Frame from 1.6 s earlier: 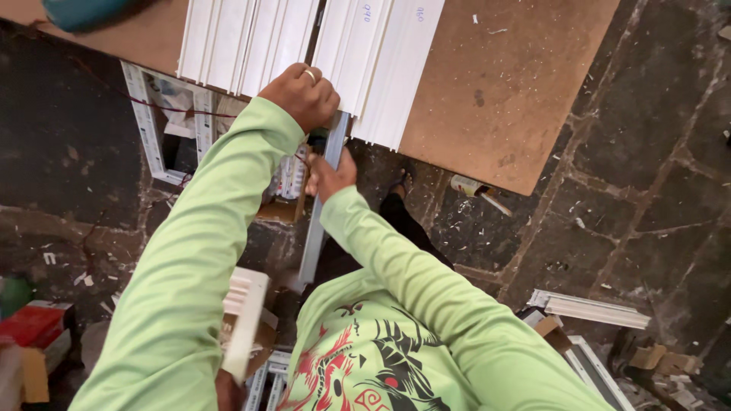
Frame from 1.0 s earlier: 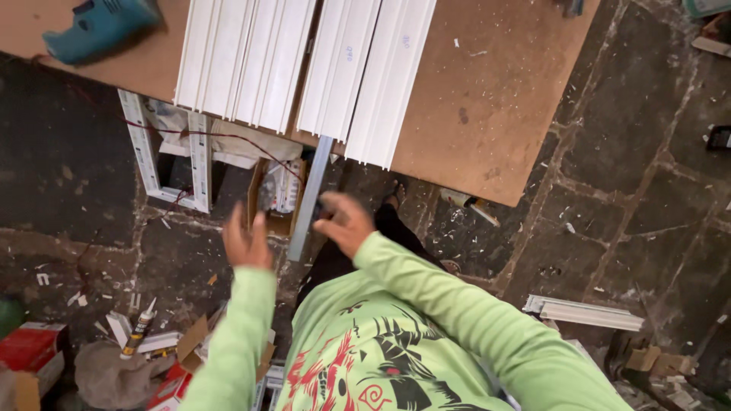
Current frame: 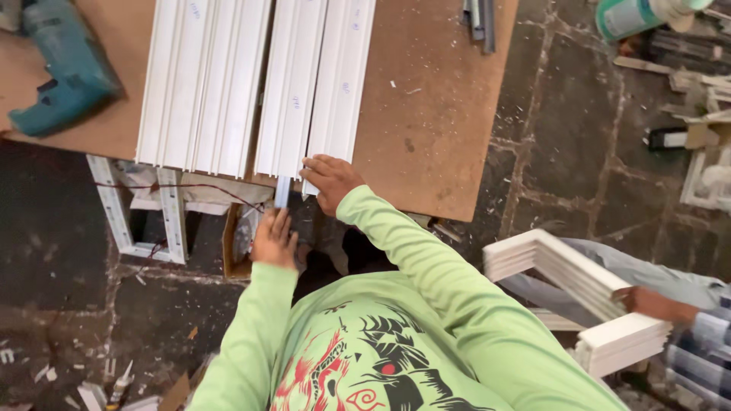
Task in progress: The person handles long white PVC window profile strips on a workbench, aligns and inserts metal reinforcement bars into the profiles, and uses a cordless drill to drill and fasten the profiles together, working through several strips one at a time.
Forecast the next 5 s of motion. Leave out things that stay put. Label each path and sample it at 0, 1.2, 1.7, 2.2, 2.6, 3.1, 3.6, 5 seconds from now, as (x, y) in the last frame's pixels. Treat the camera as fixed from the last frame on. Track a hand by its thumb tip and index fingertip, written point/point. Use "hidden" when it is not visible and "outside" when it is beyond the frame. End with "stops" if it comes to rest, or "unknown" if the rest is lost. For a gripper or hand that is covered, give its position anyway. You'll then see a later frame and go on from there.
grey metal reinforcement bar: hidden outside outside (403, 47) (326, 77) (328, 106) (328, 106) (379, 193)
grey metal reinforcement bar: hidden hidden outside (399, 24) (303, 89) (249, 97) (300, 102) (300, 102)
white PVC profile strip: (174, 80) (174, 80) (174, 80) (174, 80) (174, 80) (177, 94) (199, 75) (298, 109)
white PVC profile strip: (231, 86) (231, 86) (231, 86) (231, 86) (231, 86) (237, 112) (251, 86) (344, 146)
white PVC profile strip: (291, 87) (291, 87) (291, 87) (291, 87) (291, 87) (291, 87) (301, 105) (384, 159)
white PVC profile strip: (339, 89) (339, 89) (339, 89) (339, 89) (339, 89) (344, 119) (354, 108) (419, 174)
left hand: (266, 222)/(273, 211) (261, 271)/(260, 265) (250, 302)/(248, 296) (301, 231)/(298, 222) (318, 158)/(304, 145) (235, 132)/(211, 104) (207, 120)/(181, 101) (309, 155)/(305, 120)
right hand: (325, 192)/(302, 171) (462, 34)/(476, 11) (460, 22)/outside (402, 82)/(401, 44) (324, 141)/(327, 128) (332, 138)/(350, 113) (340, 137)/(363, 121) (361, 253)/(364, 256)

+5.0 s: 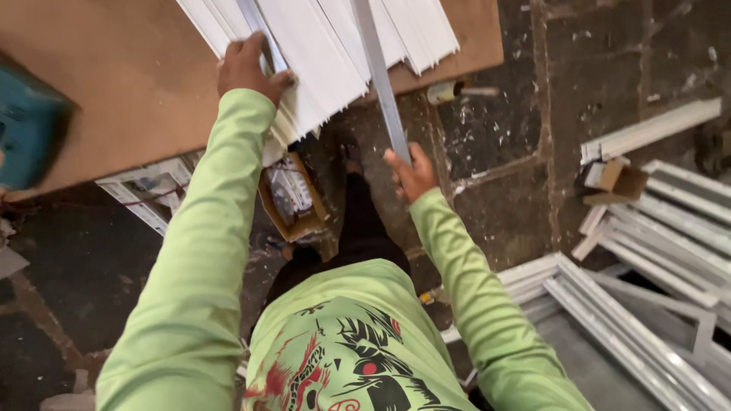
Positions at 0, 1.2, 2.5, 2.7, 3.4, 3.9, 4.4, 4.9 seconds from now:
grey metal reinforcement bar: (379, 80) (371, 169) (366, 158) (370, 159) (350, 109) stops
grey metal reinforcement bar: (258, 27) (258, 27) (258, 27) (258, 27) (258, 27) outside (386, 96) (385, 210)
left hand: (286, 75)/(260, 37) (289, 117)/(301, 88) (285, 124)/(300, 86) (285, 122)/(299, 86) (294, 123)/(304, 90) (272, 66)/(246, 70) (378, 191)/(361, 177) (266, 152)/(278, 127)
right hand: (390, 154)/(395, 156) (400, 216)/(395, 228) (393, 192)/(378, 201) (397, 187)/(380, 199) (390, 92)/(379, 95) (399, 155)/(381, 164) (364, 148)/(365, 125) (399, 210)/(381, 221)

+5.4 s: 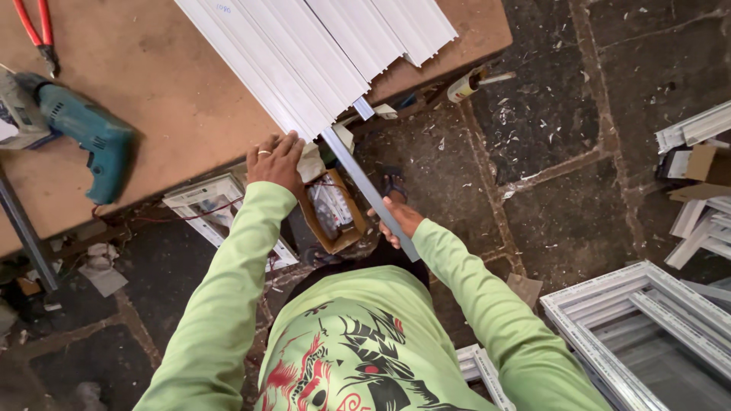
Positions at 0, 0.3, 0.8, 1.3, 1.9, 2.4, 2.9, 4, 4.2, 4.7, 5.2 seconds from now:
grey metal reinforcement bar: (370, 194) (367, 195) (361, 189) (349, 168) (329, 140) (325, 135) stops
long grey metal bar: (25, 231) (25, 231) (25, 231) (25, 231) (25, 231) (25, 231) (25, 231) (25, 231) (25, 231) (10, 204) outside
left hand: (290, 167)/(300, 140) (289, 172)/(300, 141) (293, 176)/(299, 142) (293, 179)/(300, 144) (297, 174)/(303, 139) (526, 206)/(505, 204) (520, 162)/(526, 136) (142, 177)/(103, 155) (125, 160)/(82, 156) (66, 243)/(52, 252) (79, 230)/(82, 230)
right hand: (389, 198)/(371, 214) (383, 197)/(364, 215) (370, 181)/(351, 202) (381, 144)/(367, 154) (388, 126)/(359, 134) outside outside (361, 219)/(351, 226) (390, 225)/(378, 229) (365, 228)/(361, 233) (324, 236)/(322, 243)

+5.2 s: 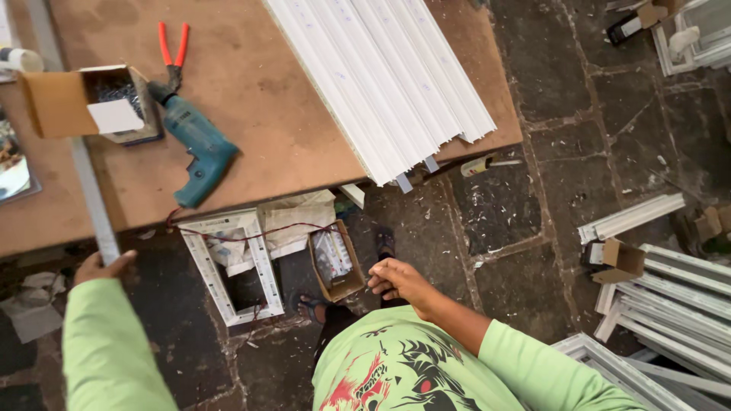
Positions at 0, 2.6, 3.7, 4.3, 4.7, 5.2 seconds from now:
grey metal reinforcement bar: hidden outside (440, 237) (432, 223) (431, 227) (428, 219)
left hand: (134, 237)/(125, 240) (414, 136)/(381, 85) (370, 178)/(382, 157) stops
right hand: (380, 268)/(374, 275) (449, 33)/(451, 19) (473, 282)/(479, 295) (465, 269)/(471, 284) (461, 269)/(466, 284) (454, 259)/(458, 273)

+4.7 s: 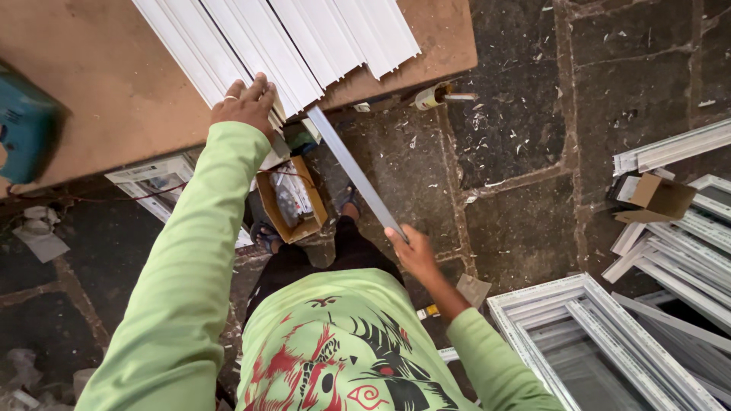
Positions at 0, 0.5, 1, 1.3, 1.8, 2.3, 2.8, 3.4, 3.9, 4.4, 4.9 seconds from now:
grey metal reinforcement bar: (358, 175) (350, 167) (344, 156) (344, 155) (351, 161) (349, 215) (323, 196) (317, 192) (321, 199) (325, 204) (318, 194)
left hand: (266, 121)/(272, 84) (262, 122)/(272, 86) (261, 120)/(273, 85) (265, 120)/(274, 82) (231, 120)/(240, 89) (227, 132)/(245, 102) stops
right hand: (387, 228)/(396, 243) (377, 217)/(385, 232) (364, 198)/(372, 214) (363, 195)/(371, 210) (377, 213)/(382, 224) (380, 265)/(392, 276) (354, 251)/(367, 263) (345, 245)/(359, 258) (348, 251)/(364, 263) (352, 256)/(365, 268) (347, 251)/(358, 260)

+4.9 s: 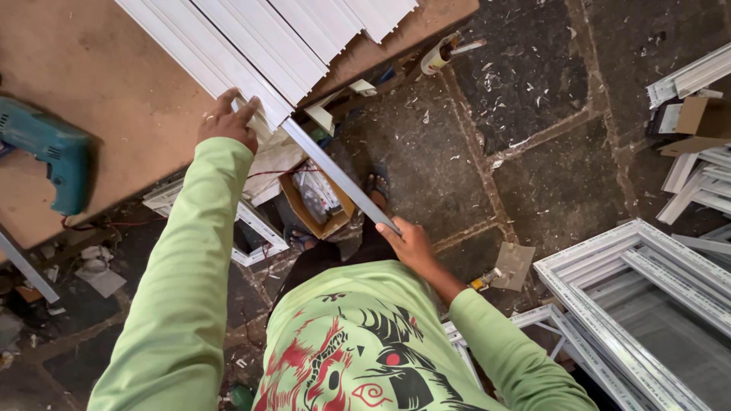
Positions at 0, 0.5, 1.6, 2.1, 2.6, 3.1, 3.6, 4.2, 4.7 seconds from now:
grey metal reinforcement bar: (340, 176) (339, 176) (338, 174) (391, 142) (387, 117) (384, 111) (381, 99) (390, 109) (441, 104)
left hand: (247, 134)/(256, 100) (246, 133)/(257, 101) (248, 132)/(257, 102) (292, 76)/(312, 40) (308, 83)/(314, 43) (299, 81)/(312, 47) (306, 86)/(313, 48) (298, 77)/(309, 41) (352, 58)/(367, 15)
right hand: (380, 226)/(392, 235) (374, 222)/(389, 232) (371, 224)/(387, 226) (426, 197)/(435, 213) (422, 174)/(433, 192) (416, 160)/(426, 177) (413, 142)/(422, 160) (429, 157)/(437, 173) (480, 163)/(486, 182)

